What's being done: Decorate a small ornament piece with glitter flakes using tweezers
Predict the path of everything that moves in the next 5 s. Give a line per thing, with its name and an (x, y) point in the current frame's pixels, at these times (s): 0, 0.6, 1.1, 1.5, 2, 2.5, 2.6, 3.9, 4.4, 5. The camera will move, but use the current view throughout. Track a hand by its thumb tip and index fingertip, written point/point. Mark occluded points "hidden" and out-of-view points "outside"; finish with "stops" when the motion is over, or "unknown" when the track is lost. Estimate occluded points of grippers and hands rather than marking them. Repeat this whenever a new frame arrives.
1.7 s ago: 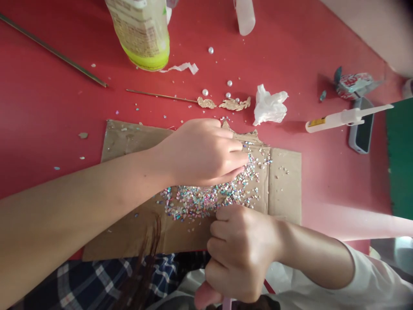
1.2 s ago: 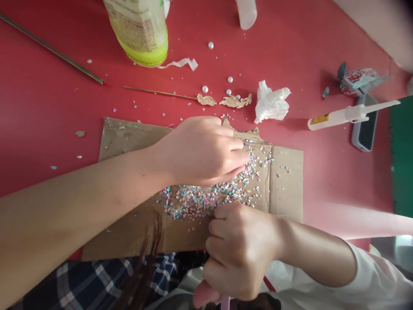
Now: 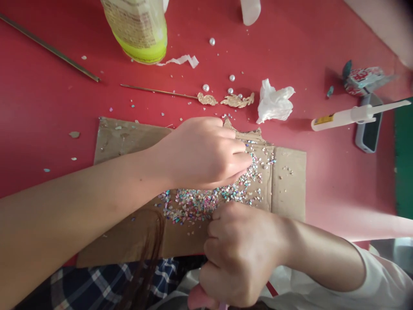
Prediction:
pink-purple metal tweezers: (223, 306) hidden hidden hidden (322, 184) (306, 189) (307, 193) (297, 202) (298, 201) (304, 202)
left hand: (243, 165)/(221, 169) (243, 164)/(223, 169) (243, 164)/(223, 166) (244, 164)/(223, 165) (246, 158)/(226, 160) stops
right hand: outside/(229, 272) outside/(231, 269) outside/(237, 277) unknown

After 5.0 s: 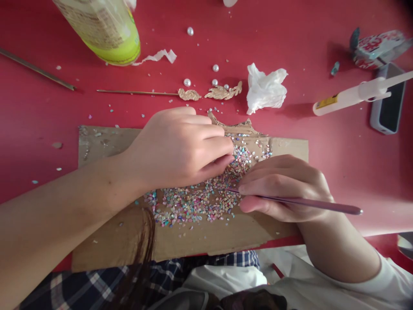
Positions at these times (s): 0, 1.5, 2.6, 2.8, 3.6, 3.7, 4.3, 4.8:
pink-purple metal tweezers: (293, 201) (272, 210) (275, 200) (286, 197) (293, 189) (290, 192) (288, 197) (283, 192)
left hand: (231, 152)/(212, 157) (231, 150)/(215, 156) (229, 142)/(215, 152) (228, 140)/(216, 152) (228, 139)/(219, 149) stops
right hand: (236, 210)/(246, 202) (227, 217)/(226, 203) (232, 204)/(232, 194) (232, 197)/(233, 190) (239, 182)/(241, 185) (238, 187)/(238, 187) (237, 192)/(237, 186) (234, 188)/(234, 186)

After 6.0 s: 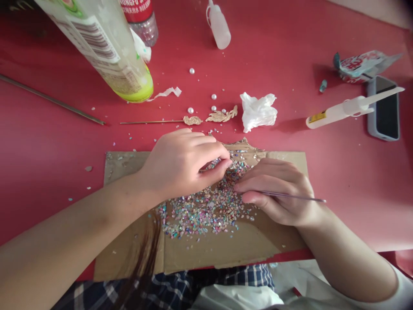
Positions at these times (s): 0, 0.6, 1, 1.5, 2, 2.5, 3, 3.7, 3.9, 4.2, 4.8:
pink-purple metal tweezers: (277, 194) (278, 190) (273, 197) (271, 194) (278, 197) (272, 197) (278, 201) (308, 177) (307, 171) (310, 165) (309, 168)
right hand: (240, 198)/(237, 195) (242, 196)/(239, 195) (238, 207)/(234, 202) (239, 203)/(233, 201) (242, 206)/(236, 202) (239, 206)/(234, 202) (240, 209)/(236, 204) (263, 180)/(257, 183) (265, 175)/(258, 180) (265, 168)/(261, 177) (259, 173)/(259, 179)

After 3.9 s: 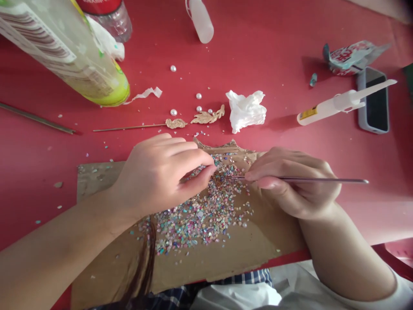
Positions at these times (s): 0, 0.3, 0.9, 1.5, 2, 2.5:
pink-purple metal tweezers: (299, 180) (302, 173) (301, 176) (303, 177) (305, 177) (289, 164)
left hand: (209, 162)/(205, 171) (208, 162)/(205, 170) (207, 161)/(204, 171) (209, 162)/(205, 171) (209, 162)/(205, 171) (223, 169)/(210, 173)
right hand: (254, 186)/(248, 189) (254, 178)/(251, 186) (248, 182)/(250, 187) (249, 182)/(250, 188) (254, 184)/(252, 189) (265, 162)/(247, 173)

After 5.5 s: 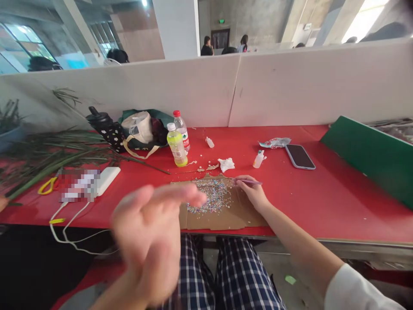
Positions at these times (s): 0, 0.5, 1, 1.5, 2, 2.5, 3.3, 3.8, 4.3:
pink-purple metal tweezers: (247, 181) (236, 170) (235, 178) stops
left hand: (173, 236)/(157, 199) (203, 165)/(209, 169) (208, 175)/(210, 183) (209, 179)/(211, 188) stops
right hand: (235, 179)/(235, 180) (224, 171)/(227, 177) (225, 180)/(228, 185) (224, 180)/(227, 184) stops

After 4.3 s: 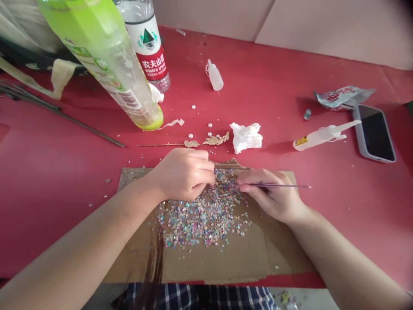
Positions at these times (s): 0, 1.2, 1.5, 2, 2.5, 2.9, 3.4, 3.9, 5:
pink-purple metal tweezers: (266, 185) (274, 185) (275, 186) (272, 187) (276, 186) (274, 187) (274, 186) (274, 185) (274, 178)
left hand: (205, 172)/(209, 187) (197, 163)/(203, 178) (203, 171)/(210, 176) (210, 173)/(206, 176) (212, 174)/(206, 175) (207, 169)/(204, 175) (211, 169)/(211, 173) (212, 171)/(212, 176) (215, 182)/(207, 181)
right hand: (239, 187)/(239, 192) (245, 189)/(246, 194) (245, 189)/(245, 195) (245, 188)/(244, 195) (245, 189)/(244, 194) (244, 189)/(245, 195) (246, 188)/(246, 195) (245, 188)/(245, 193) (247, 180)/(247, 184)

